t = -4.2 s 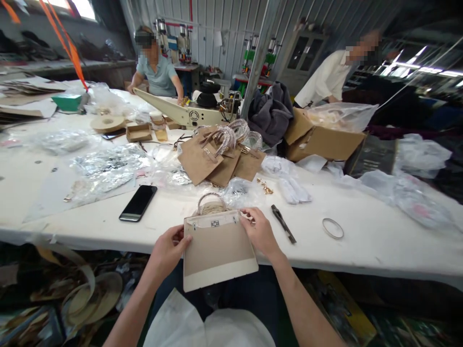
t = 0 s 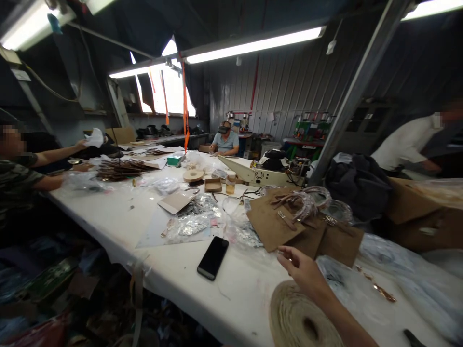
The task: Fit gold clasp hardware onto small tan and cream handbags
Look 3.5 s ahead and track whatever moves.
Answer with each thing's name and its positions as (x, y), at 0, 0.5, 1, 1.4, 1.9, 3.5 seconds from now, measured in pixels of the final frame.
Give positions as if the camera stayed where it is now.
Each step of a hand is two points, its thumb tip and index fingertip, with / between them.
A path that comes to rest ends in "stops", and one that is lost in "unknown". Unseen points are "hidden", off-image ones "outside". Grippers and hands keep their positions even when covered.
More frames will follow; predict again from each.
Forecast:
tan handbag panel with handle: (279, 220) (274, 218) (319, 268) outside outside hidden
right hand: (275, 254)/(275, 247) (287, 225)/(291, 231) (346, 249)/(339, 236) (333, 339)/(324, 308) (355, 311)/(343, 297) unknown

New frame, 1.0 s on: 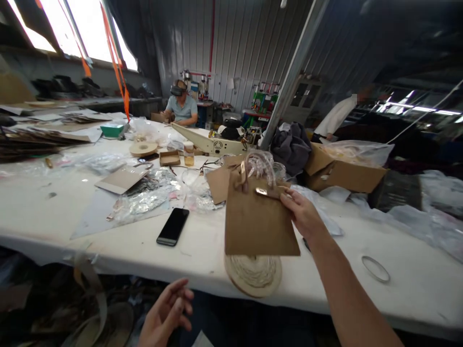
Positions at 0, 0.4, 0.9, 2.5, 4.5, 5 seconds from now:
tan handbag panel with handle: (260, 216) (262, 286) (268, 284) hidden hidden (268, 271)
left hand: (183, 300)/(185, 285) (229, 268)/(219, 253) (239, 253)/(229, 242) unknown
right hand: (279, 198)/(276, 190) (266, 260)/(263, 243) (281, 239)/(275, 232) unknown

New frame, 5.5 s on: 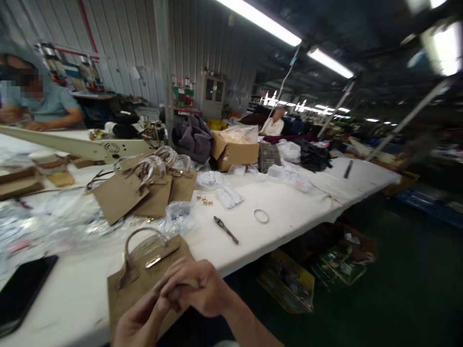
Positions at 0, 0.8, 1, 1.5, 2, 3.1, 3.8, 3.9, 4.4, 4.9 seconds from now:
small gold clasp: hidden (166, 299) (169, 300) (169, 328) (166, 298) (175, 296) (178, 298) (178, 300) (181, 300) (181, 303)
left hand: (175, 295)/(178, 289) (174, 301)/(174, 292) (175, 307)/(174, 293) (171, 317)/(184, 333) (168, 301)/(170, 294) (178, 300)/(179, 294) (181, 306)/(182, 296) (181, 304)/(179, 286) (182, 303)/(182, 297) (183, 307)/(185, 301)
right hand: (169, 299)/(162, 297) (178, 297)/(171, 299) (177, 299)/(173, 303) (174, 317)/(159, 311) (180, 299)/(165, 299) (186, 297)/(177, 292) (188, 298)/(180, 300) (189, 297)/(179, 300) (188, 299)/(185, 301) (191, 302)/(185, 298)

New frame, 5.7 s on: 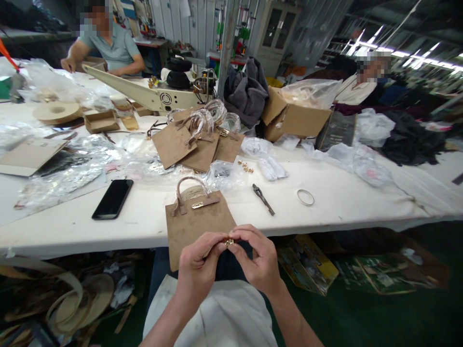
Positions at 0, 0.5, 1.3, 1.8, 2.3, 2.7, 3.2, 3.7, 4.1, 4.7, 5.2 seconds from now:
tan handbag panel with handle: (199, 222) (199, 222) (199, 222) (199, 222) (198, 228) (198, 230) (202, 234) (202, 239) (203, 239) stops
small gold clasp: (229, 242) (224, 238) (221, 233) (216, 230) (207, 227) (209, 208) (211, 202) (207, 207) (204, 210) (202, 214) (201, 214)
left hand: (224, 244)/(231, 241) (221, 241)/(226, 237) (217, 235)/(223, 231) (213, 230)/(216, 227) (190, 219)/(179, 204) (179, 204)/(171, 198) (194, 210)/(190, 205) (191, 216)/(191, 210) (191, 215)/(191, 211) (192, 217)/(191, 214) (192, 217)/(190, 215)
right hand: (234, 245)/(231, 241) (230, 241)/(226, 237) (226, 234)/(222, 231) (221, 230)/(217, 227) (210, 226)/(206, 225) (211, 210)/(208, 205) (213, 200)/(214, 199) (207, 210)/(203, 209) (209, 212)/(198, 206) (204, 214)/(203, 221) (203, 215)/(201, 221)

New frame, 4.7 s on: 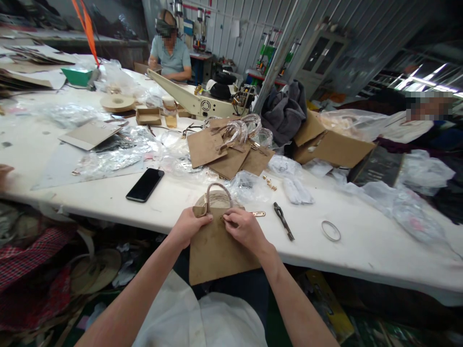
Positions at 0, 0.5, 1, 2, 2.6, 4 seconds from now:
left hand: (216, 218)/(214, 216) (216, 219)/(212, 216) (216, 217)/(213, 216) (215, 219)/(211, 218) (214, 222)/(209, 218) (210, 215)/(204, 213)
right hand: (226, 219)/(224, 226) (226, 219)/(222, 225) (224, 219)/(221, 226) (227, 224)/(218, 224) (226, 217)/(237, 197) (222, 222)/(228, 215)

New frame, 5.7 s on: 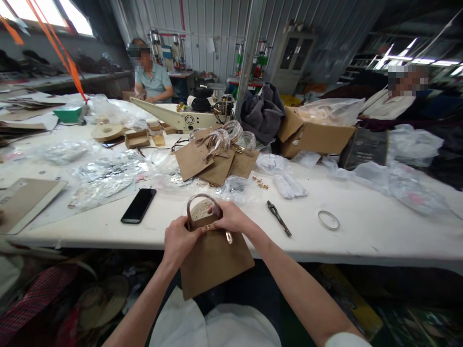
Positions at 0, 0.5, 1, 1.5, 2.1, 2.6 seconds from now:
left hand: (203, 228)/(195, 228) (198, 231)/(186, 218) (190, 228)/(184, 223) (184, 227)/(179, 232) (171, 231)/(175, 232) (172, 230)/(177, 229)
right hand: (211, 229)/(208, 214) (223, 225)/(217, 211) (232, 215)/(230, 205) (255, 189)/(252, 189) (236, 202)/(235, 197) (213, 197)/(210, 194)

